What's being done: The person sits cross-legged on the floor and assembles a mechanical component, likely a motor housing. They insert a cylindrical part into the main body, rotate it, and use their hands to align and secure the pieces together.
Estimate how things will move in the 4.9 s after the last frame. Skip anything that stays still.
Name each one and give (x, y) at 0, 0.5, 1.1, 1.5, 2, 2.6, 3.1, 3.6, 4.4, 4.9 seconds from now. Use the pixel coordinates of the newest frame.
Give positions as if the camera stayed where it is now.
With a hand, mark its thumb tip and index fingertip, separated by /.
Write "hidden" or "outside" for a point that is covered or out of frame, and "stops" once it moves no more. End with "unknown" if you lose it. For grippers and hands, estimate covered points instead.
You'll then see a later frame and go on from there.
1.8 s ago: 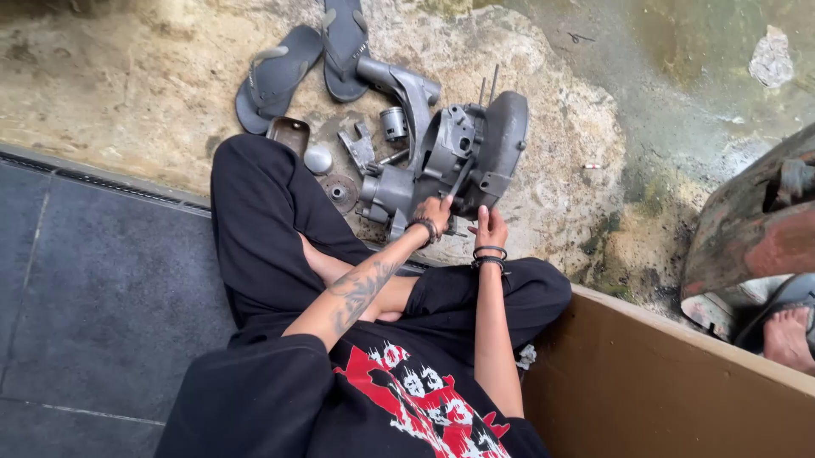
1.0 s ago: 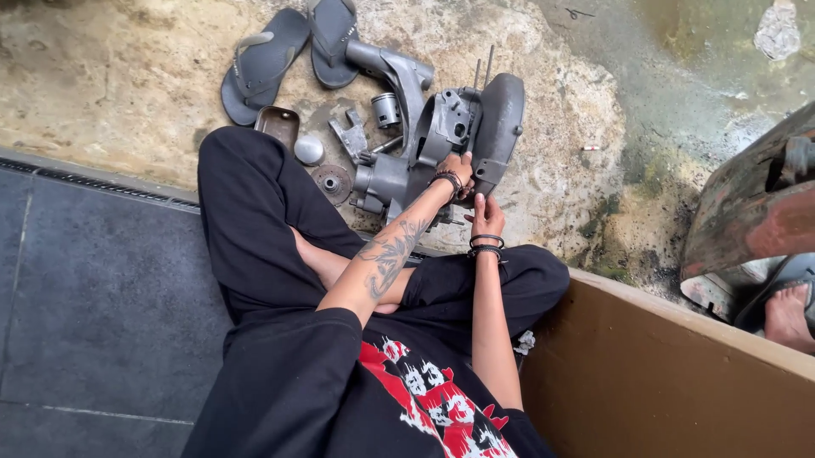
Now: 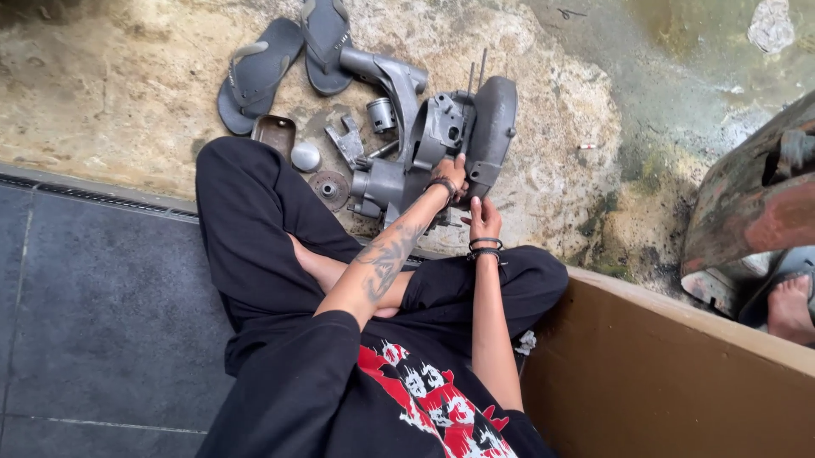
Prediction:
black-handled cleaning brush: (463, 145) (461, 151) (466, 134) (455, 177) (451, 177) (425, 210) (401, 203) (443, 137) (444, 121) (525, 211)
left hand: (465, 155)/(467, 180) (459, 158)/(459, 186) (465, 148)/(465, 175) (455, 189)/(451, 219) (444, 188)/(440, 218) (418, 220)/(407, 241) (401, 209)/(394, 230) (447, 152)/(444, 141) (445, 144)/(451, 131) (489, 245)/(481, 235)
right hand: (476, 198)/(476, 193) (476, 199)/(477, 195) (476, 199)/(478, 193) (480, 201)/(482, 195) (481, 199)/(483, 193) (482, 203)/(484, 198) (485, 203)/(488, 200) (527, 164)/(520, 162) (541, 152)/(545, 142) (513, 222)/(509, 209)

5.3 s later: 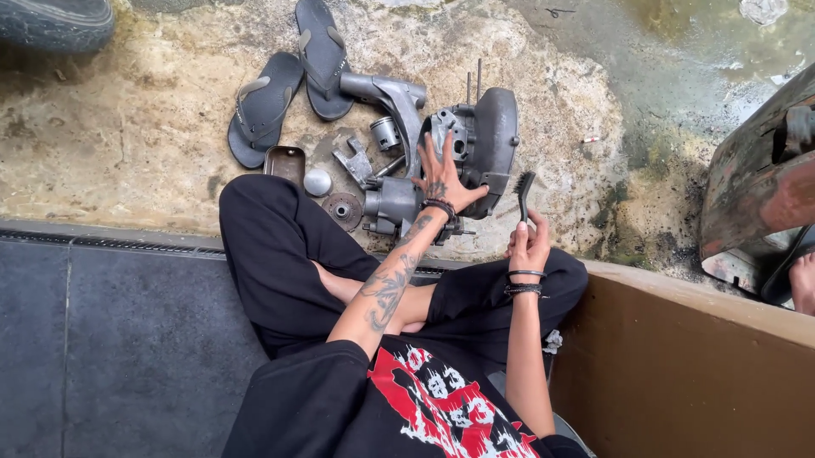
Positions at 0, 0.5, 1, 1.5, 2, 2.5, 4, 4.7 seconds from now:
black-handled cleaning brush: (523, 207) (500, 194) (497, 208) (495, 210) (499, 213) (498, 201) (482, 206) (449, 166)
left hand: (487, 190)/(449, 134) (484, 189)/(435, 135) (486, 191)/(433, 134) (486, 191)/(435, 135) (486, 191)/(434, 135) (486, 190)/(434, 135) (338, 186)/(350, 179) (355, 213)/(390, 208)
right hand: (526, 223)/(527, 210) (502, 220)/(501, 198) (495, 241)/(494, 221) (491, 236)/(493, 217) (496, 235)/(500, 216) (494, 223)/(498, 203) (474, 231)/(479, 212) (440, 192)/(444, 171)

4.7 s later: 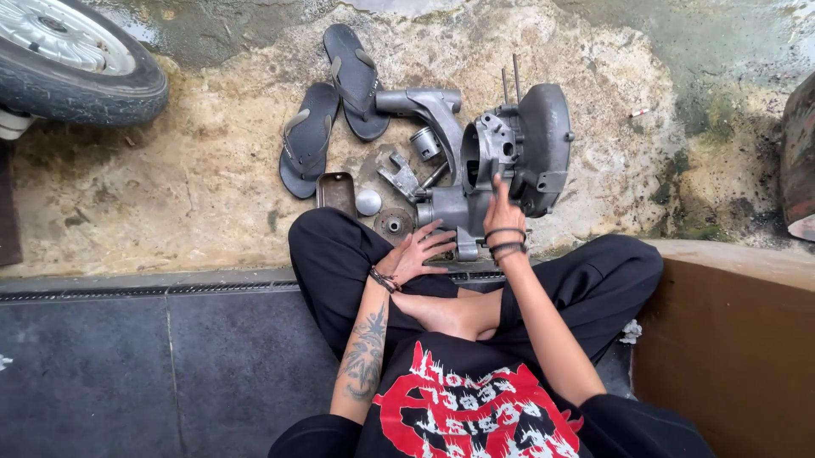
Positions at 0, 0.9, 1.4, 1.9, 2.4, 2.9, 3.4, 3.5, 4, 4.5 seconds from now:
black-handled cleaning brush: (495, 170) (492, 116) (482, 112) (477, 111) (479, 115) (484, 137) (496, 128) (491, 120) (500, 140) (482, 120)
left hand: (412, 233)/(442, 221) (408, 222)/(447, 214) (409, 221)/(447, 214) (410, 219)/(447, 213) (410, 218)/(448, 211) (413, 218)/(446, 211) (459, 248)/(443, 220) (463, 257)/(449, 227) (467, 261)/(454, 238) (466, 257)/(455, 239)
right hand: (490, 198)/(491, 176) (499, 145)/(493, 122) (495, 131)/(486, 122) (491, 117)/(486, 115) (494, 124)/(487, 120) (500, 137)/(497, 139) (516, 147)/(507, 142) (507, 143)/(498, 130) (511, 162)/(503, 156) (495, 135)/(489, 130)

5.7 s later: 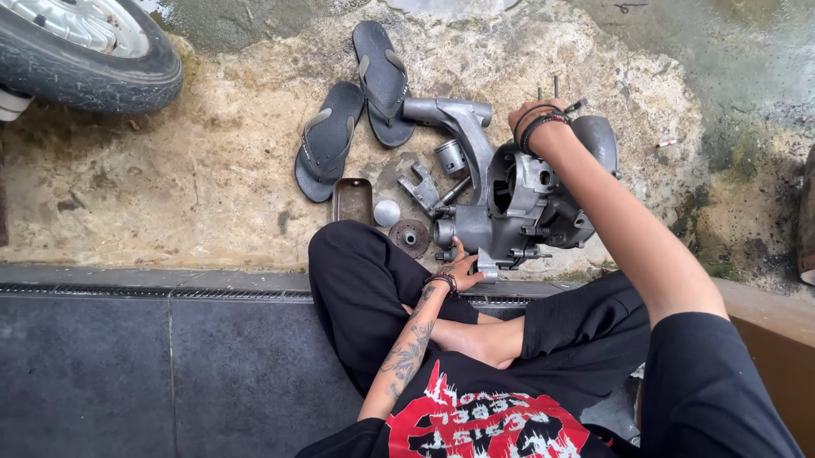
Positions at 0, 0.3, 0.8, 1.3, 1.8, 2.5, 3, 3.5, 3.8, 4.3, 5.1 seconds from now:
black-handled cleaning brush: (567, 109) (568, 103) (599, 93) (521, 134) (544, 132) (542, 133) (537, 132) (532, 132) (529, 132) (547, 136) hidden
right hand: (523, 127)/(522, 131) (531, 138)/(539, 135) (546, 116)/(550, 120) (539, 135)/(536, 138) (556, 138)/(555, 143) (560, 122)/(559, 125) (554, 133)/(552, 130) (548, 126)/(548, 124) (550, 142)/(540, 142) (566, 149)/(566, 134) (573, 142)/(573, 143)

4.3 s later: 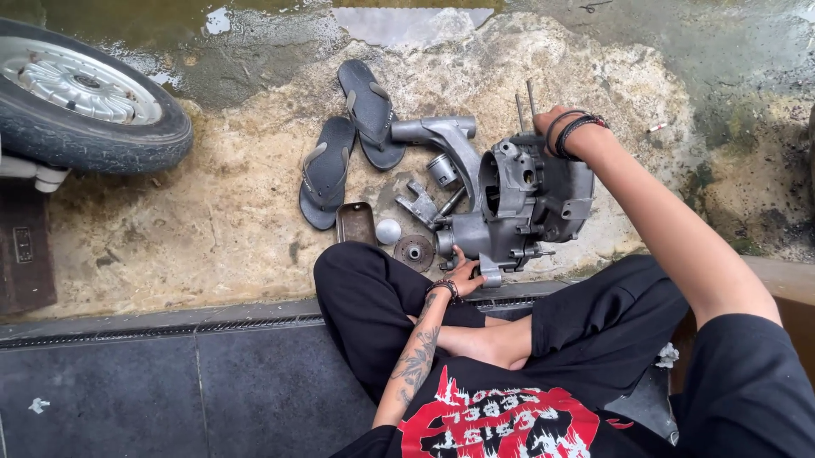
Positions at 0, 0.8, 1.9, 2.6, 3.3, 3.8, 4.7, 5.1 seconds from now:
black-handled cleaning brush: (528, 139) hidden (478, 250) (448, 224) (471, 247) (470, 233) (498, 218) (516, 237)
left hand: (488, 277)/(479, 263) (488, 276)/(479, 263) (477, 264)/(469, 247) (440, 246)/(456, 232) (464, 256)/(468, 246) (469, 248)/(469, 238) (507, 265)/(489, 227) (479, 265)/(468, 246)
right hand: (549, 148)/(546, 134) (553, 141)/(554, 142) (483, 294)/(488, 259) (547, 253)/(563, 233) (542, 248)/(555, 233) (547, 246)/(556, 231) (497, 235)/(499, 234) (513, 243)/(507, 262)

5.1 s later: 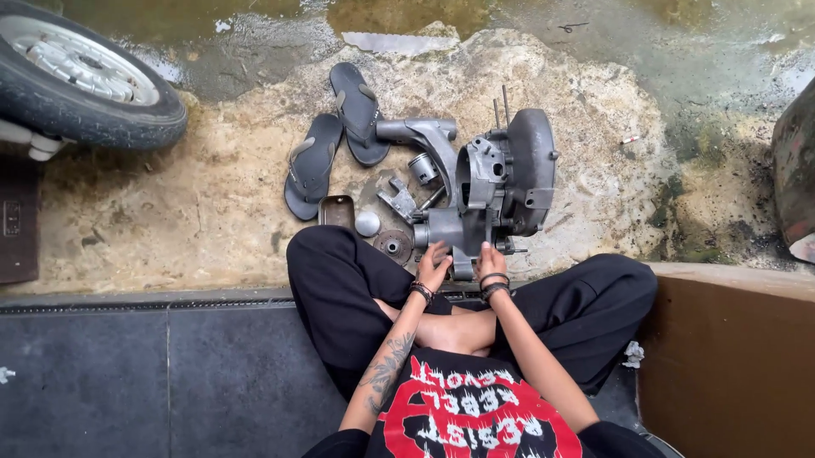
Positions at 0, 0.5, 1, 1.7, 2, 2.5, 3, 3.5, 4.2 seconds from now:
black-handled cleaning brush: (489, 230) (493, 218) (472, 229) (505, 193) (487, 255) (449, 153) (440, 148) (433, 139) (454, 152)
left hand: (452, 256)/(443, 239) (453, 264)/(455, 253) (454, 264)/(457, 253) (457, 263)/(462, 254) (462, 260)/(462, 251) (435, 165)/(443, 151) (433, 150)/(440, 142) (430, 140)/(434, 135) (449, 158)/(453, 151)
right hand: (487, 236)/(479, 254) (493, 233)/(483, 251) (476, 246)/(484, 230) (508, 227)/(506, 215) (489, 278)/(493, 265) (454, 272)/(460, 248) (449, 271)/(448, 254) stops

